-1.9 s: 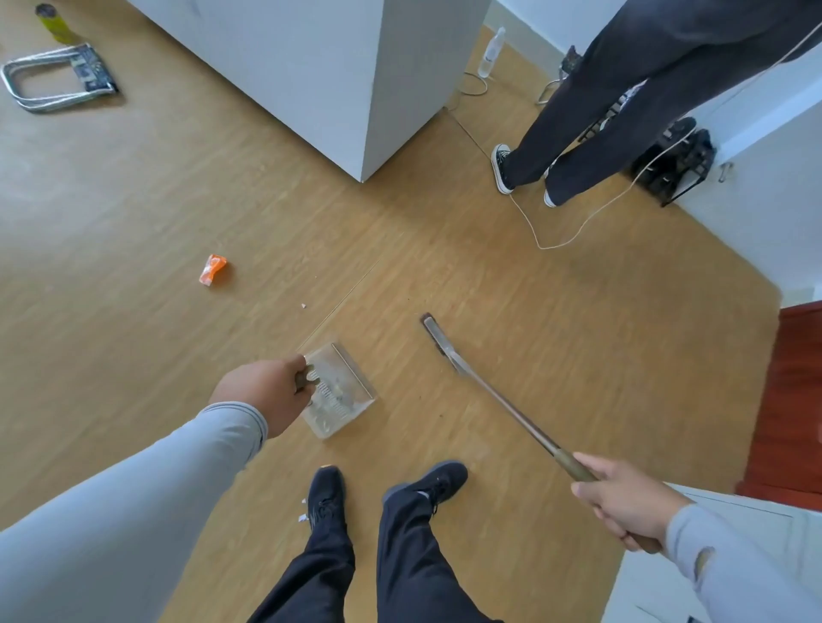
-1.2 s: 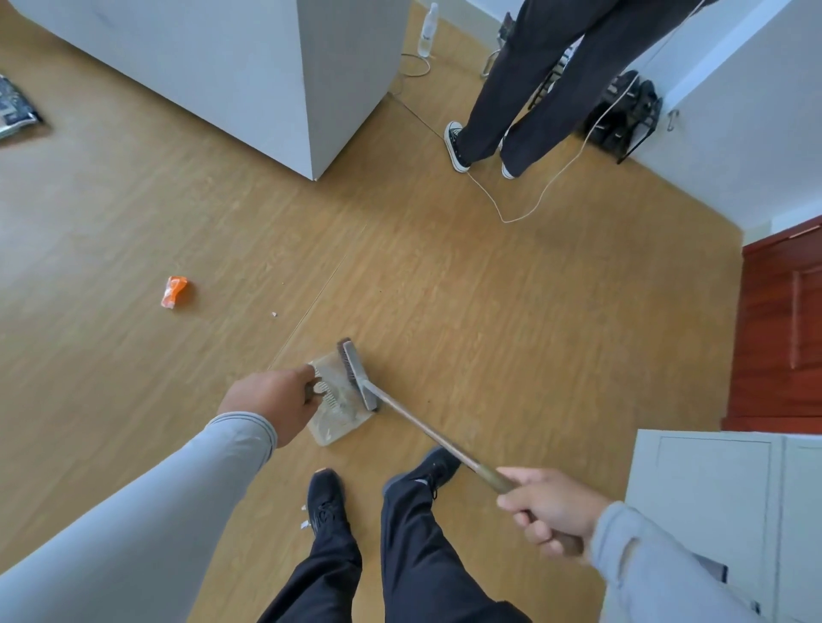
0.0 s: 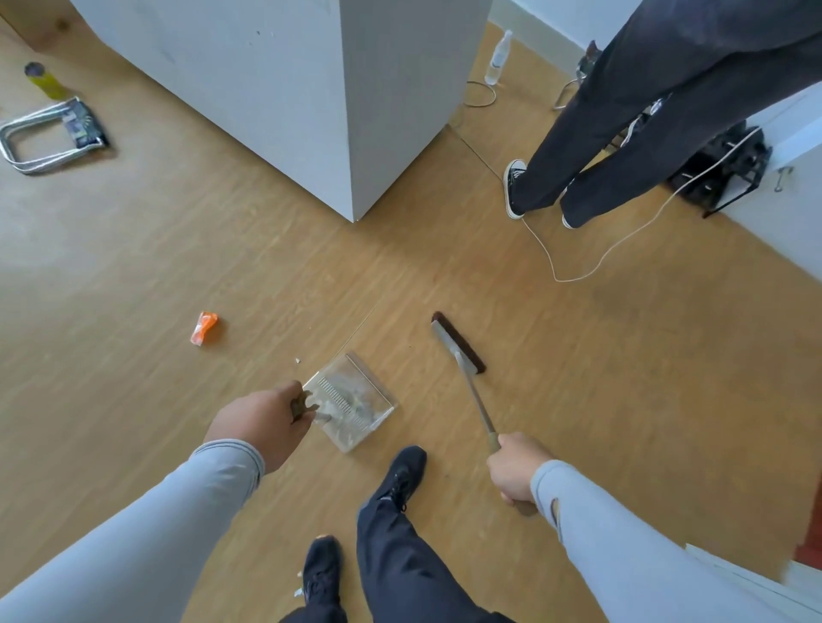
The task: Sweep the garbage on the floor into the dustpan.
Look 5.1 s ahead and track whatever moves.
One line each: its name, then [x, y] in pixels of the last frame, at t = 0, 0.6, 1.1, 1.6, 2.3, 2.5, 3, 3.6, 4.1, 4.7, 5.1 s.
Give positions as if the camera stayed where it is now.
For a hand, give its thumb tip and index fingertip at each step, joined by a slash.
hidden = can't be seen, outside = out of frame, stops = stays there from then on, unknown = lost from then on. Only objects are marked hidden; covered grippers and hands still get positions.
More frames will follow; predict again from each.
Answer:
long-handled broom: [480, 405] [504, 333] [418, 443] [300, 384] [213, 462] [231, 427] [146, 457] [65, 359] [24, 348] outside outside
clear long-handled dustpan: [347, 402] [342, 382] [289, 406] [60, 495] [50, 469] [47, 472] outside outside outside outside outside
orange wrapper: [204, 328] [204, 328] [204, 328] [204, 328] [204, 328] [204, 328] [204, 328] [204, 328] outside outside outside
left hand: [311, 404]/[294, 407] [315, 402]/[299, 404] [280, 423]/[269, 427] [3, 520]/outside [22, 473]/[19, 471] [19, 477]/[11, 480] outside outside outside outside outside
right hand: [502, 470]/[497, 477] [540, 393]/[542, 368] [508, 520]/[489, 493] [320, 462]/[345, 417] [275, 520]/[294, 476] [253, 497]/[281, 453] [193, 533]/[219, 480] [98, 395]/[117, 384] [63, 375]/[85, 350] [40, 485]/[82, 443] outside

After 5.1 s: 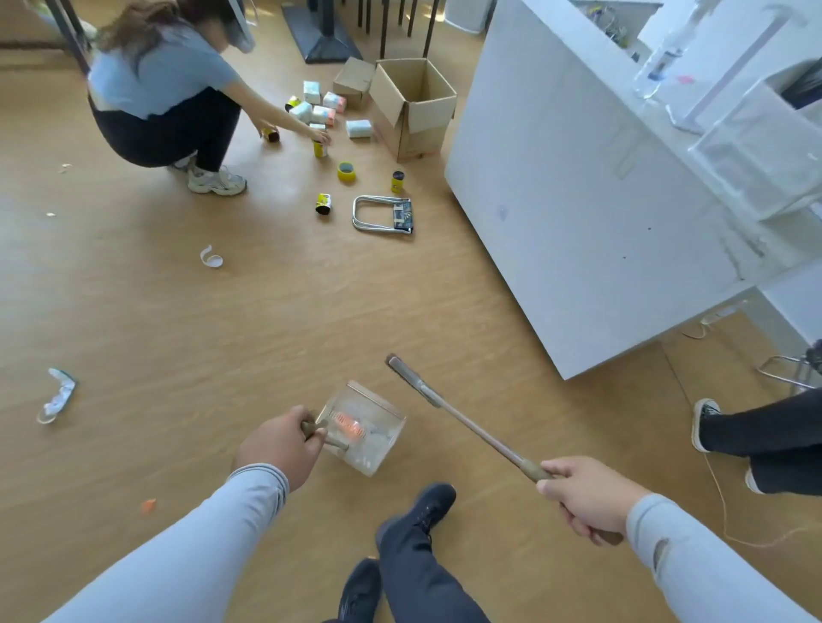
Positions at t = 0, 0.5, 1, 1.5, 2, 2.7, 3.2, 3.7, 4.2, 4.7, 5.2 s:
long-handled broom: [488, 439] [459, 358] [342, 321] [316, 272] [244, 312] [218, 303] [274, 247] [236, 259] [192, 178] [174, 137] [168, 114]
clear long-handled dustpan: [360, 429] [317, 350] [219, 324] [129, 292] [129, 291] [123, 293] [89, 285] [86, 260] [81, 214] [90, 167] [86, 161]
orange wrapper: [347, 425] [308, 347] [207, 322] [117, 289] [117, 288] [111, 292] [78, 281] [74, 257] [71, 212] [78, 167] [74, 159]
left hand: [322, 425]/[315, 421] [268, 356]/[259, 356] [166, 326]/[159, 326] [92, 296]/[85, 300] [107, 282]/[102, 283] [103, 280]/[99, 282] [42, 271]/[42, 271] [41, 250]/[41, 252] [27, 204]/[22, 206] [54, 161]/[50, 166] [50, 155]/[44, 161]
right hand: [545, 489]/[533, 474] [489, 394]/[482, 404] [378, 338]/[378, 340] [333, 291]/[329, 298] [270, 329]/[285, 323] [258, 313]/[270, 310] [295, 269]/[293, 270] [256, 278]/[253, 284] [227, 180]/[229, 181] [204, 144]/[200, 153] [209, 101]/[204, 108]

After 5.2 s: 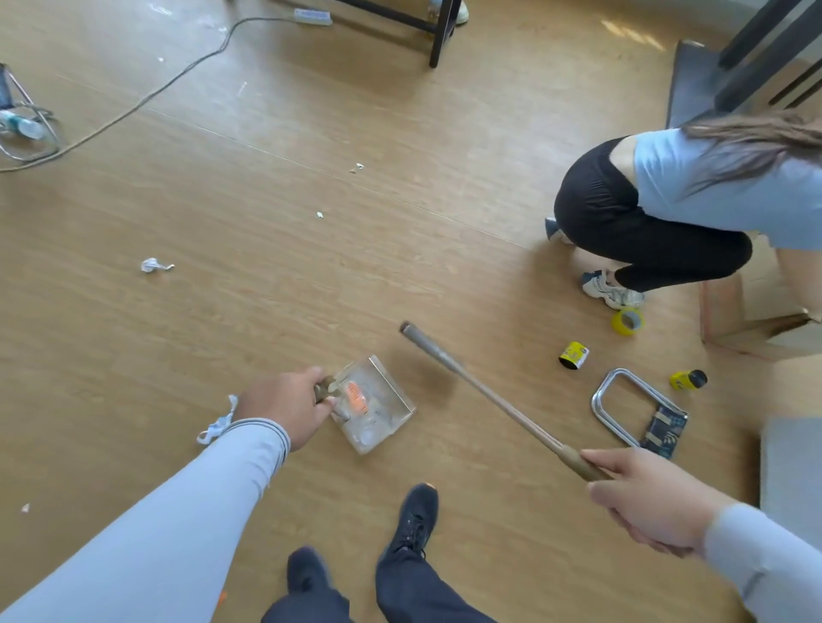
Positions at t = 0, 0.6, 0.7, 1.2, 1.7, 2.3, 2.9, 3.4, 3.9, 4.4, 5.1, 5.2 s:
long-handled broom: [514, 414] [450, 422] [435, 394] [356, 261] [351, 172] [325, 95] [326, 92] [330, 54] [383, 5] [364, 20] [365, 39] [367, 23]
clear long-handled dustpan: [367, 406] [332, 406] [311, 401] [193, 301] [213, 189] [256, 109] [245, 105] [221, 94] [269, 33] [294, 23] stops
orange wrapper: [356, 397] [316, 399] [295, 392] [175, 293] [198, 185] [245, 107] [233, 103] [210, 92] [258, 30] [284, 21] stops
left hand: [333, 389]/[324, 380] [294, 403]/[289, 390] [265, 395]/[262, 381] [111, 293]/[115, 280] [145, 183]/[139, 187] [220, 104]/[211, 107] [215, 100]/[206, 108] [198, 91]/[196, 103] [236, 30]/[231, 38] [277, 16]/[271, 21] stops
right hand: [603, 487]/[576, 449] [535, 498]/[511, 470] [511, 466]/[493, 449] [419, 380]/[415, 369] [394, 215]/[391, 203] [357, 113]/[349, 128] [365, 104]/[353, 120] [377, 52]/[371, 60] [413, 23]/[408, 25] [394, 31]/[386, 42] [398, 41]/[389, 58] [410, 13]/[399, 28]

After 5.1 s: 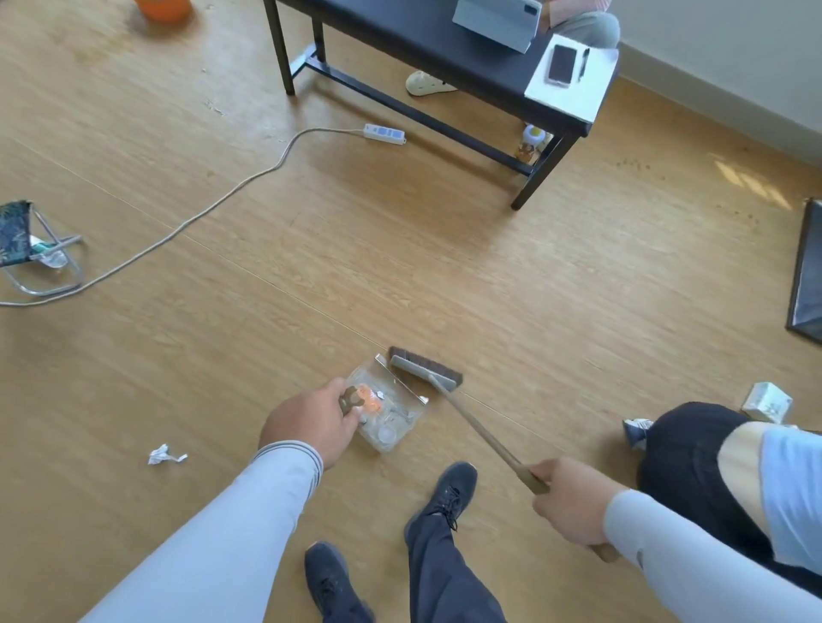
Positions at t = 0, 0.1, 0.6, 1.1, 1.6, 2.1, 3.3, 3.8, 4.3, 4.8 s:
long-handled broom: [488, 438] [502, 450] [532, 397] [571, 416] [486, 385] [507, 345] [488, 150] [416, 167] [323, 192] [261, 114]
clear long-handled dustpan: [383, 405] [389, 405] [411, 392] [412, 379] [375, 327] [339, 295] [335, 175] [263, 186] [152, 199] [57, 168]
orange wrapper: [369, 398] [371, 400] [398, 387] [401, 375] [364, 320] [327, 287] [324, 172] [251, 185] [137, 199] [41, 169]
left hand: [357, 399]/[345, 393] [358, 396]/[346, 392] [366, 401]/[350, 400] [363, 392]/[352, 378] [342, 330]/[338, 324] [301, 291]/[301, 285] [263, 200]/[256, 200] [188, 212]/[181, 216] [70, 241]/[69, 243] outside
right hand: [551, 507]/[526, 497] [587, 513]/[556, 488] [580, 478]/[558, 454] [667, 507]/[643, 468] [486, 462]/[488, 473] [544, 410]/[541, 396] [496, 179]/[488, 186] [474, 188]/[462, 186] [332, 239]/[326, 233] [309, 141]/[296, 141]

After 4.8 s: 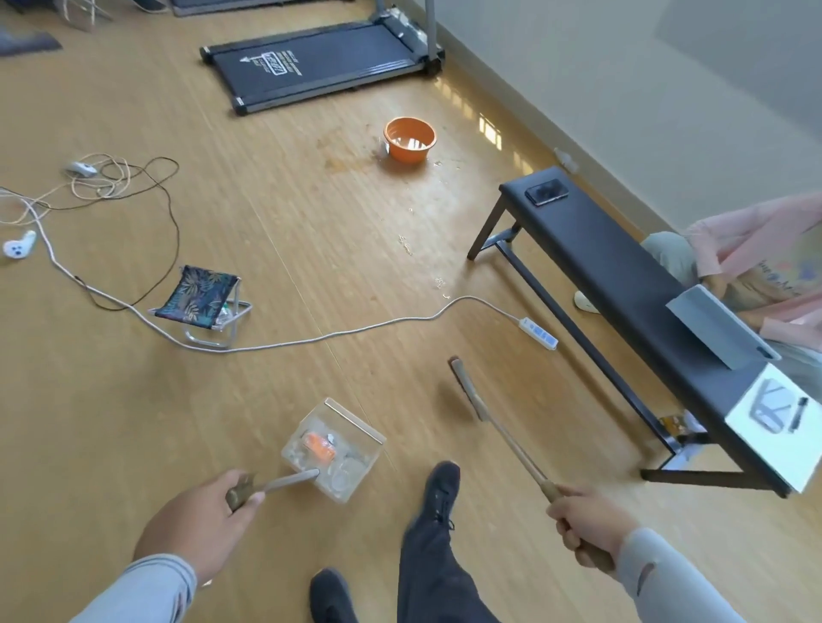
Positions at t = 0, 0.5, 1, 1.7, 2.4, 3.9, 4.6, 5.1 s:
long-handled broom: [516, 448] [484, 325] [477, 339] [441, 406] [439, 423] [380, 465] [387, 487] [386, 467]
clear long-handled dustpan: [333, 451] [368, 361] [344, 354] [318, 412] [313, 467] [220, 525] [215, 561] [222, 557]
orange wrapper: [320, 447] [359, 360] [332, 355] [307, 413] [300, 464] [204, 522] [199, 559] [204, 555]
left hand: [259, 491]/[258, 485] [296, 413]/[293, 404] [275, 405]/[269, 404] [243, 472]/[235, 479] [216, 539]/[209, 534] [144, 585]/[141, 579] [153, 619]/[149, 608] [182, 586]/[175, 584]
right hand: [562, 526]/[545, 508] [486, 365]/[488, 363] [537, 365]/[515, 365] [521, 444]/[484, 426] [485, 485]/[472, 470] [438, 514]/[418, 504] [485, 515]/[448, 493] [414, 523]/[412, 514]

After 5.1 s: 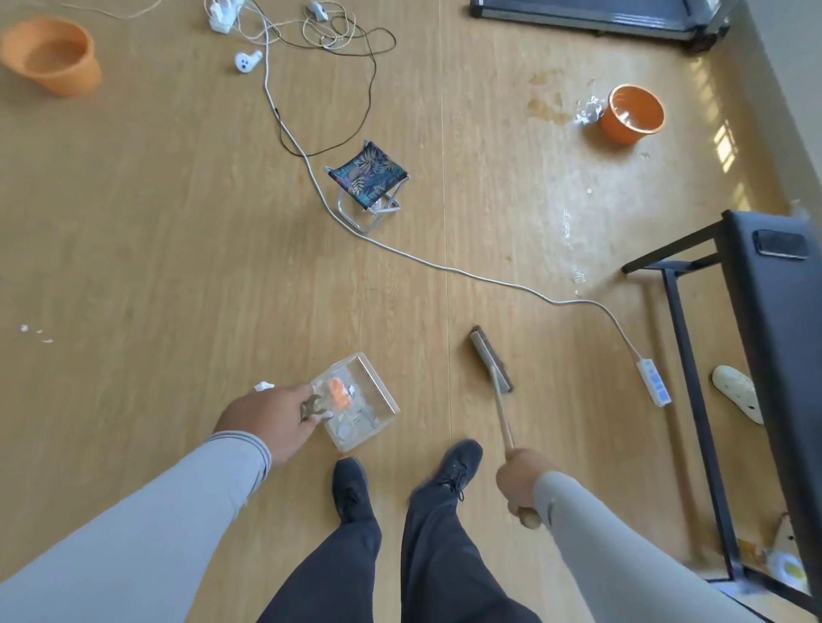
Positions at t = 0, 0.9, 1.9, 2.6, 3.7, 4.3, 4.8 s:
long-handled broom: [503, 417] [431, 438] [406, 282] [348, 206] [361, 358] [248, 396] [317, 384]
clear long-handled dustpan: [352, 403] [330, 411] [265, 365] [272, 279] [224, 490] [189, 590] [190, 589]
orange wrapper: [339, 393] [313, 398] [244, 365] [258, 277] [202, 495] [168, 600] [169, 598]
small crumpled white paper: [263, 387] [263, 387] [263, 387] [263, 387] [263, 387] [263, 387] [295, 404]
left hand: [318, 407]/[310, 401] [319, 416]/[311, 407] [236, 376]/[232, 368] [269, 327]/[259, 332] [170, 584]/[166, 601] outside outside
right hand: [511, 481]/[505, 471] [476, 504]/[458, 493] [458, 302]/[451, 307] [411, 225]/[393, 219] [426, 370]/[417, 369] [331, 378]/[304, 376] [397, 369]/[379, 378]

